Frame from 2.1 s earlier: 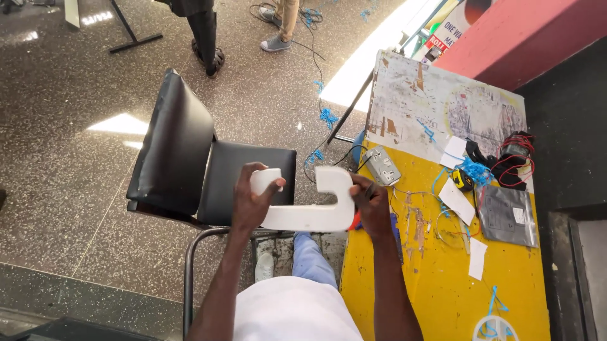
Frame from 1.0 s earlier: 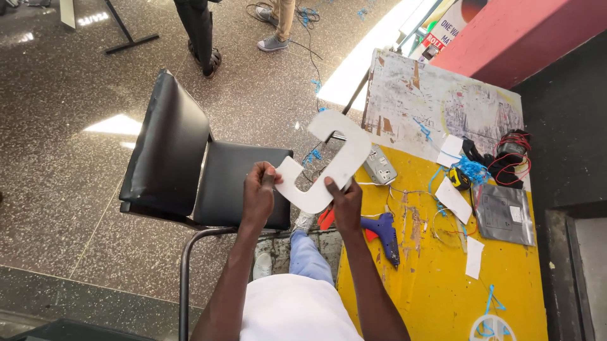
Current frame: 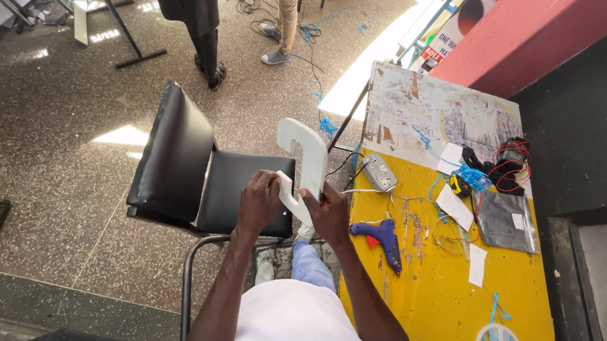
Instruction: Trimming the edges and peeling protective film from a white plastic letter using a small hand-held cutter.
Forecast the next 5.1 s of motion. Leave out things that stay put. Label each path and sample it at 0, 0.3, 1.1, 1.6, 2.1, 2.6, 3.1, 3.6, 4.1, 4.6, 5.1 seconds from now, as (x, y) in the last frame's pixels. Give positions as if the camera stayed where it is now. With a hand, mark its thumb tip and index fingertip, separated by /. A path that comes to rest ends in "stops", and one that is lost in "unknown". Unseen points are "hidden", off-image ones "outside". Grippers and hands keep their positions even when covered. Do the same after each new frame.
white plastic letter C: (314, 172) (319, 176) (338, 173) (332, 174) (300, 173) (346, 174) (338, 177) (323, 193) (323, 193) (335, 184) (338, 183)
orange-handled cutter: hidden hidden (327, 222) (320, 222) (325, 221) (330, 220) (325, 224) (342, 242) (339, 239) stops
left hand: (277, 178)/(278, 178) (272, 186)/(272, 182) (279, 191)/(272, 179) (273, 189)/(273, 191) (276, 191)/(279, 196) (273, 186)/(264, 186) (283, 192)/(288, 188) (303, 231)/(301, 231) (304, 230)/(301, 228) (300, 216)/(303, 212) (299, 216)/(301, 216)
right hand: (303, 189)/(308, 195) (306, 195)/(311, 199) (325, 185)/(325, 188) (314, 189)/(316, 192) (295, 195)/(302, 202) (329, 184)/(330, 183) (323, 190)/(323, 190) (319, 200)/(319, 202) (318, 201)/(320, 203) (326, 189)/(329, 189) (330, 190)/(331, 190)

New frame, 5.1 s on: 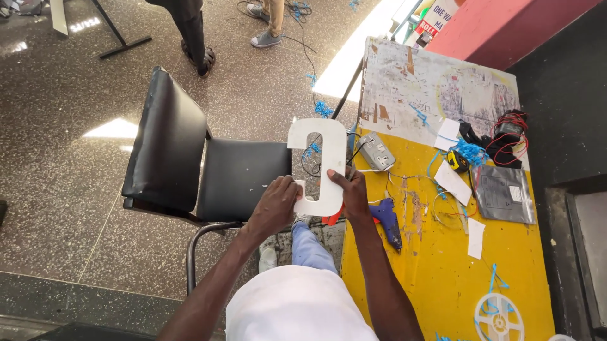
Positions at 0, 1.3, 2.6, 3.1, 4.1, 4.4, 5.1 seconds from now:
white plastic letter C: (334, 163) (344, 156) (335, 159) (326, 160) (342, 167) (350, 167) (330, 170)
left hand: (296, 198)/(298, 198) (282, 171)/(287, 172) (285, 183)/(287, 175) (276, 189)/(278, 181) (289, 210)/(292, 212) (287, 196)/(294, 188) (291, 198)/(295, 193)
right hand: (326, 171)/(328, 171) (334, 165)/(334, 162) (325, 171)/(326, 173) (318, 174)/(320, 182) (331, 179)/(331, 176) (341, 180)/(342, 175) (321, 187)/(323, 190)

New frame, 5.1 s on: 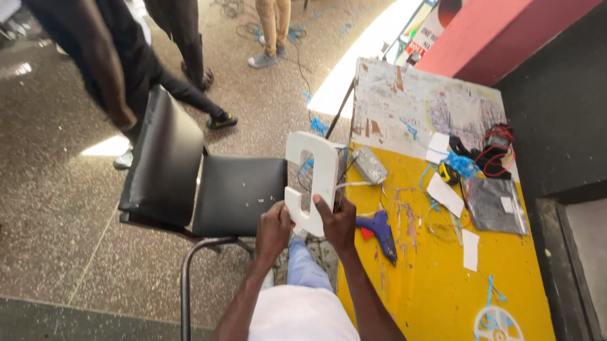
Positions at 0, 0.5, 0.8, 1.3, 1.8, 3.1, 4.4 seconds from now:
white plastic letter C: (324, 180) (312, 180) (312, 180) (307, 182) (308, 180) (333, 175) (324, 167)
left hand: (287, 208)/(292, 204) (276, 209)/(285, 206) (277, 209)/(287, 206) (276, 211)/(286, 209) (273, 205)/(282, 203) (282, 199)/(280, 197) (280, 201)/(281, 195)
right hand: (316, 196)/(318, 200) (306, 198)/(307, 197) (305, 197)/(307, 198) (301, 199)/(304, 202) (302, 197)/(305, 203) (324, 184)/(323, 187) (318, 188)/(316, 185)

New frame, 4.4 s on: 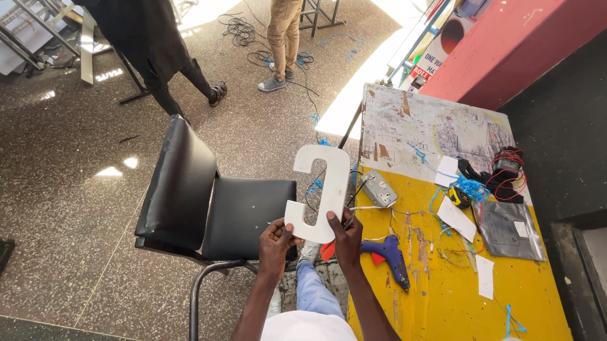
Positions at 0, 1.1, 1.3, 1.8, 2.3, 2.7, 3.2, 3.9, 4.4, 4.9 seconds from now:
white plastic letter C: (334, 192) (312, 188) (308, 184) (297, 193) (289, 194) (293, 193) (291, 192) (291, 190) (300, 186) (297, 184)
orange-handled cutter: (330, 248) (324, 255) (316, 256) (321, 258) (321, 261) (322, 259) (319, 263) (319, 261) stops
left hand: (290, 226)/(291, 219) (294, 227)/(297, 224) (295, 224)/(299, 216) (293, 233)/(288, 219) (296, 235)/(296, 226) (297, 233)/(296, 225) (299, 230)/(296, 225) (296, 232)/(296, 224) (302, 233)/(296, 218) (295, 227)/(296, 219)
right hand: (329, 214)/(326, 210) (314, 224)/(311, 228) (309, 224)/(306, 216) (303, 231)/(302, 227) (303, 229)/(302, 225) (304, 228)/(304, 223) (300, 232)/(302, 224) (301, 230)/(302, 223) (306, 226)/(305, 219) (304, 226)/(304, 212)

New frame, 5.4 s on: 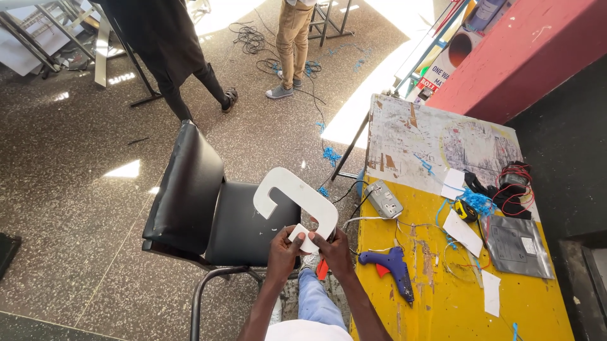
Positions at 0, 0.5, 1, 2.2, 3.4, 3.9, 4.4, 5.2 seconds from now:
white plastic letter C: (304, 194) (301, 195) (296, 197) (301, 196) (290, 188) (286, 189) (280, 193) (281, 193)
left hand: (304, 234)/(303, 228) (300, 238)/(302, 230) (296, 241)/(300, 234) (305, 233)/(302, 231) (306, 232)/(298, 222) (303, 226)/(300, 225) (297, 226)/(299, 229) (303, 227)/(299, 217)
right hand: (311, 235)/(311, 220) (308, 234)/(308, 230) (305, 236)/(308, 230) (307, 235)/(309, 223) (309, 230)/(308, 234) (303, 238)/(307, 220) (307, 233)/(309, 224) (323, 223)/(316, 216)

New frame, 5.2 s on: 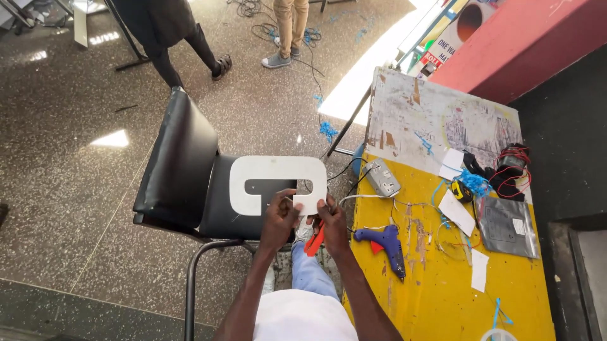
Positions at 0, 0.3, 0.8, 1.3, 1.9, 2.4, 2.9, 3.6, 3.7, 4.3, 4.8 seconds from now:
white plastic letter C: (278, 168) (277, 168) (279, 170) (275, 176) (271, 179) (272, 179) (271, 182) (270, 187) (268, 188) (268, 190) (268, 193)
left hand: (299, 204)/(295, 193) (312, 208)/(302, 195) (311, 208)/(306, 197) (307, 213)/(302, 203) (303, 213)/(300, 208) (304, 214)/(304, 204) (314, 212)/(306, 202) (309, 213)/(306, 210) (307, 213)/(302, 209) (306, 213)/(301, 203) (304, 215)/(301, 208)

